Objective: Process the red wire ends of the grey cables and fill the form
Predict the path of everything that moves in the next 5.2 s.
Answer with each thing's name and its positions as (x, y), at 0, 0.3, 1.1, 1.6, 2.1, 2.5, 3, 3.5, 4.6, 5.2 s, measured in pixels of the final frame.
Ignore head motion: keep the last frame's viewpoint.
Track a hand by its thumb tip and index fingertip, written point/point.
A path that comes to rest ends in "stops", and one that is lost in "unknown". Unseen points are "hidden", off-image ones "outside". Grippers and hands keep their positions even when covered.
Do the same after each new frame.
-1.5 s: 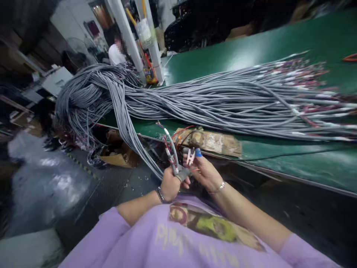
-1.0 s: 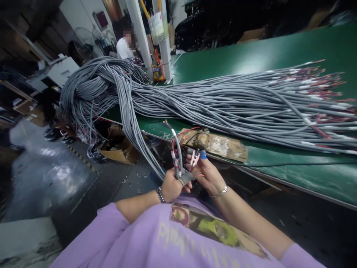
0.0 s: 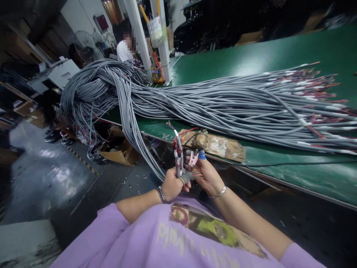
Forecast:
bunch of grey cables: (178, 167) (176, 168) (175, 165) (173, 165) (175, 173) (174, 169) (177, 175) (173, 172) stops
left hand: (195, 172)/(187, 178) (193, 175)/(185, 181) (194, 168)/(186, 177) (191, 170)/(184, 180) (194, 183)/(184, 184) (191, 174)/(186, 183) (194, 187)/(187, 195) (192, 180)/(186, 184) (188, 176)/(183, 184) (190, 177)/(184, 183)
right hand: (196, 150)/(189, 157) (202, 149)/(191, 155) (197, 150)/(189, 156) (201, 150)/(192, 154) (185, 175)/(185, 178) (193, 172)/(190, 172) (186, 178)/(186, 181) (184, 176)/(188, 177) (186, 170)/(186, 173) (183, 171)/(186, 176)

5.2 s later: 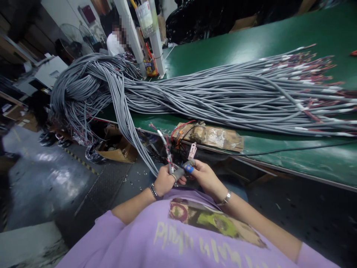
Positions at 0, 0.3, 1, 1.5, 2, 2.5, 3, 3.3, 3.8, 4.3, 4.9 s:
left hand: (189, 171)/(184, 177) (186, 169)/(183, 177) (188, 169)/(184, 180) (186, 167)/(184, 177) (183, 165)/(181, 173) (193, 164)/(191, 173) (194, 165)/(190, 175) (190, 167)/(189, 176) (191, 162)/(189, 171) stops
right hand: (182, 165)/(186, 170) (181, 165)/(187, 169) (186, 165)/(184, 167) (182, 164)/(188, 168) (197, 155)/(194, 162) unknown

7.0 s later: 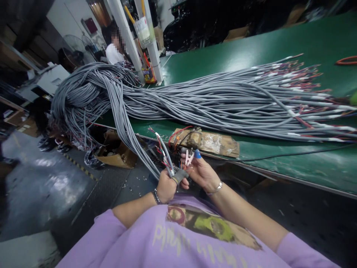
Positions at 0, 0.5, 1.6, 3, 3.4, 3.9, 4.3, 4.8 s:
left hand: (186, 169)/(186, 176) (185, 173)/(185, 179) (188, 168)/(186, 176) (188, 178)/(185, 188) (189, 171)/(188, 179) stops
right hand: (192, 150)/(184, 156) (192, 151)/(186, 154) (193, 151)/(179, 157) (189, 163)/(193, 169) (194, 154)/(189, 164) (193, 151)/(179, 158) unknown

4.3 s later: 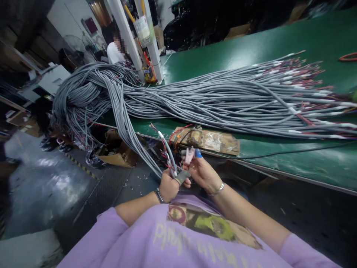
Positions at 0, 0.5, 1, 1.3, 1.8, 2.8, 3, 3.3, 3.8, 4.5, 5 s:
left hand: (190, 170)/(188, 178) (189, 170)/(188, 177) (193, 170)/(189, 178) (190, 170)/(187, 180) (190, 172)/(186, 175) (184, 173)/(182, 175) (183, 172)/(182, 174) (182, 167)/(183, 170) (184, 171)/(181, 173) unknown

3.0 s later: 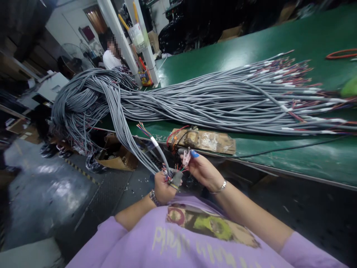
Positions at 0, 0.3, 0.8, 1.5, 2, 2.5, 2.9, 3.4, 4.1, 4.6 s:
bunch of grey cables: (166, 171) (167, 168) (171, 167) (172, 169) (174, 170) (173, 171) (155, 169) (162, 176) (158, 171) (163, 174)
right hand: (190, 151)/(184, 154) (190, 152)/(184, 153) (188, 151)/(183, 153) (190, 151)/(186, 157) (188, 149)/(184, 152) (192, 149)/(185, 154) (185, 168)/(182, 167) (181, 167)/(185, 172) stops

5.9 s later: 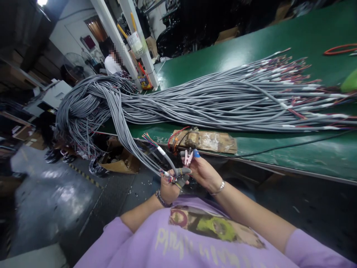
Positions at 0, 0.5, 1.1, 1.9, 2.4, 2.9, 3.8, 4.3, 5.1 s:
bunch of grey cables: (171, 175) (171, 178) (184, 202) (166, 182) (174, 183) (176, 182) (167, 183) (173, 181) (168, 177)
left hand: (192, 176)/(189, 174) (188, 181)/(188, 178) (196, 206)/(193, 206) (182, 186)/(184, 177) (189, 186)/(188, 187) (190, 190)/(186, 189) (184, 183)/(180, 191) (191, 190)/(184, 191) (185, 176)/(181, 186)
right hand: (191, 148)/(183, 157) (201, 164)/(195, 169) (194, 191)/(193, 189) (175, 197)/(183, 204) (174, 198)/(183, 204) (183, 184)/(186, 184) (180, 181)/(184, 181) (178, 179)/(183, 181) (181, 173)/(188, 179)

